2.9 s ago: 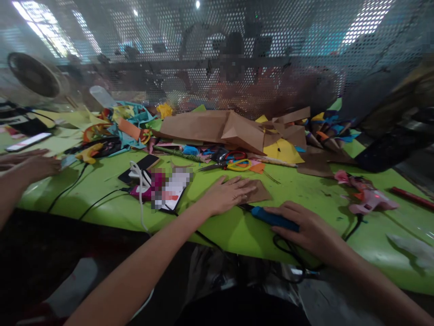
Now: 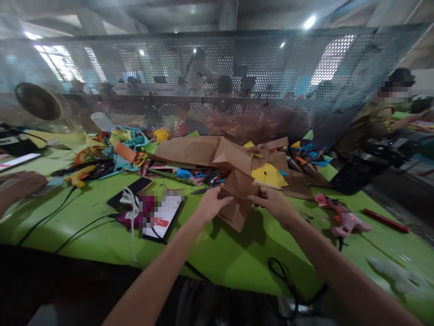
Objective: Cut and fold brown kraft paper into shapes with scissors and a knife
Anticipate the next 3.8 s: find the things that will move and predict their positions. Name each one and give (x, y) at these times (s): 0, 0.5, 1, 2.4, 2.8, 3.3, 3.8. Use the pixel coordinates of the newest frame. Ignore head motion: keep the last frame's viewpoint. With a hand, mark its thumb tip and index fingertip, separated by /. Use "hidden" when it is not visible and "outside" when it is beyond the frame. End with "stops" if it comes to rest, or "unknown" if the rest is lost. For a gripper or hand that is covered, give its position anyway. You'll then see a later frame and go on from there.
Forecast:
red and yellow scissors: (202, 190) (202, 190) (202, 190) (202, 190) (222, 184) (244, 164) (234, 166)
folded brown kraft paper piece: (237, 199) (244, 198) (246, 197) (246, 193) (233, 208) stops
small brown kraft paper piece: hidden (221, 183) (236, 178) (228, 170) (210, 163) (201, 160) (204, 162)
left hand: (233, 198)/(233, 196) (221, 190)/(222, 189) (241, 184)/(243, 180) (232, 172)/(229, 175) (213, 164)/(211, 167) (204, 160)/(203, 166) (205, 161)/(205, 165)
right hand: (248, 196)/(245, 189) (257, 185)/(257, 175) (249, 182)/(246, 181) (256, 179)/(255, 182) (232, 188)/(218, 181) (247, 173)/(243, 157) (243, 162)/(236, 173)

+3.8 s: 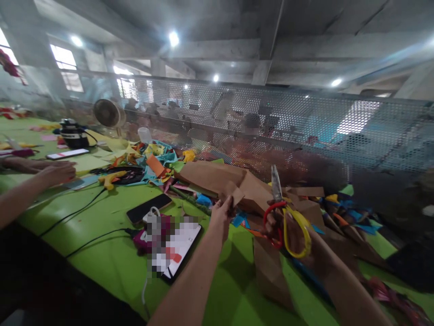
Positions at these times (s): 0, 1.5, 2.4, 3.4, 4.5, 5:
red and yellow scissors: (283, 220) (286, 250) (287, 250) (288, 248) (238, 220) (253, 229)
small brown kraft paper piece: (231, 196) (243, 201) (255, 211) (256, 211) (227, 191) (254, 215)
left hand: (235, 195)/(231, 198) (247, 204)/(243, 204) (256, 212)/(253, 212) (258, 213)/(257, 214) (232, 191)/(227, 191) (243, 218)/(243, 222)
right hand: (282, 212)/(270, 220) (282, 242)/(266, 241) (283, 241)/(273, 250) (281, 236)/(274, 247) (244, 227)/(238, 215) (264, 217)/(264, 217)

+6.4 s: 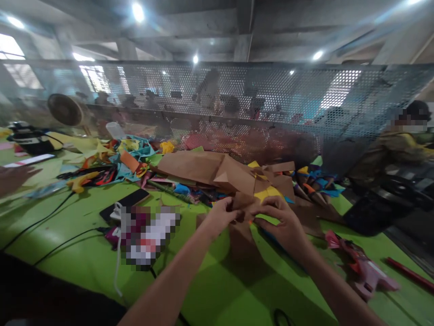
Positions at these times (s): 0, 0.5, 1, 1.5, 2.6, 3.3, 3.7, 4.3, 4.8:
small brown kraft paper piece: (245, 205) (249, 211) (255, 211) (254, 210) (253, 209) (252, 209) (250, 210) (248, 209) (254, 211)
left hand: (247, 214)/(245, 207) (246, 211)/(253, 215) (245, 216)/(254, 202) (248, 216)/(255, 208) (247, 214)/(255, 208) (241, 218)/(255, 210) (243, 213)/(248, 211) (241, 212)/(241, 215) (246, 212)/(246, 223)
right hand: (255, 216)/(252, 215) (258, 210)/(260, 214) (262, 206)/(255, 210) (261, 208)/(257, 210) (258, 209)/(257, 213) (258, 208)/(253, 213) (259, 209)/(257, 211) stops

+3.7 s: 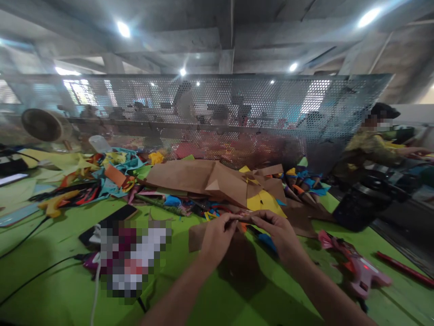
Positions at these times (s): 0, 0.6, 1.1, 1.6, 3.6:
small brown kraft paper scrap: (197, 237) (197, 237) (197, 237) (197, 237) (211, 256)
left hand: (236, 222)/(242, 219) (235, 221)/(235, 224) (240, 220)/(240, 232) (248, 231)/(249, 240) (208, 243)/(209, 241)
right hand: (252, 216)/(250, 218) (251, 218)/(248, 218) (252, 220)/(253, 222) (249, 226)/(250, 222) unknown

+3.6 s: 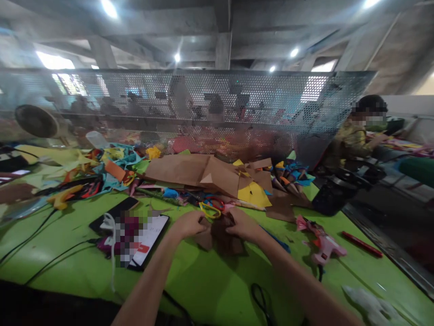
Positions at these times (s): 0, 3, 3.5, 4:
left hand: (202, 228)/(203, 226) (206, 199)/(205, 196) (214, 199)/(210, 192) (221, 199)/(216, 205)

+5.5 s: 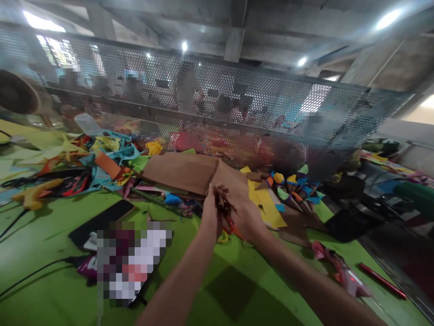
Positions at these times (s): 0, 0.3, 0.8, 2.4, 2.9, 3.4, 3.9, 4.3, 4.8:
folded brown kraft paper piece: (223, 206) (223, 210) (211, 207) (222, 210) (219, 211) (226, 203) (213, 222) (253, 169) (259, 176)
left hand: (214, 184)/(223, 187) (214, 187)/(210, 191) (204, 181)/(207, 194) (217, 188)/(222, 195) (204, 183)/(210, 199) (216, 187)/(228, 193) (196, 186)/(209, 186) (202, 186)/(205, 185) (212, 197)/(207, 184)
right hand: (230, 204)/(219, 199) (234, 207)/(224, 201) (240, 224)/(236, 224) (224, 210)/(214, 207) (216, 217)/(213, 211) (224, 208)/(219, 199) (213, 228)/(207, 220) (257, 171)/(249, 162) unknown

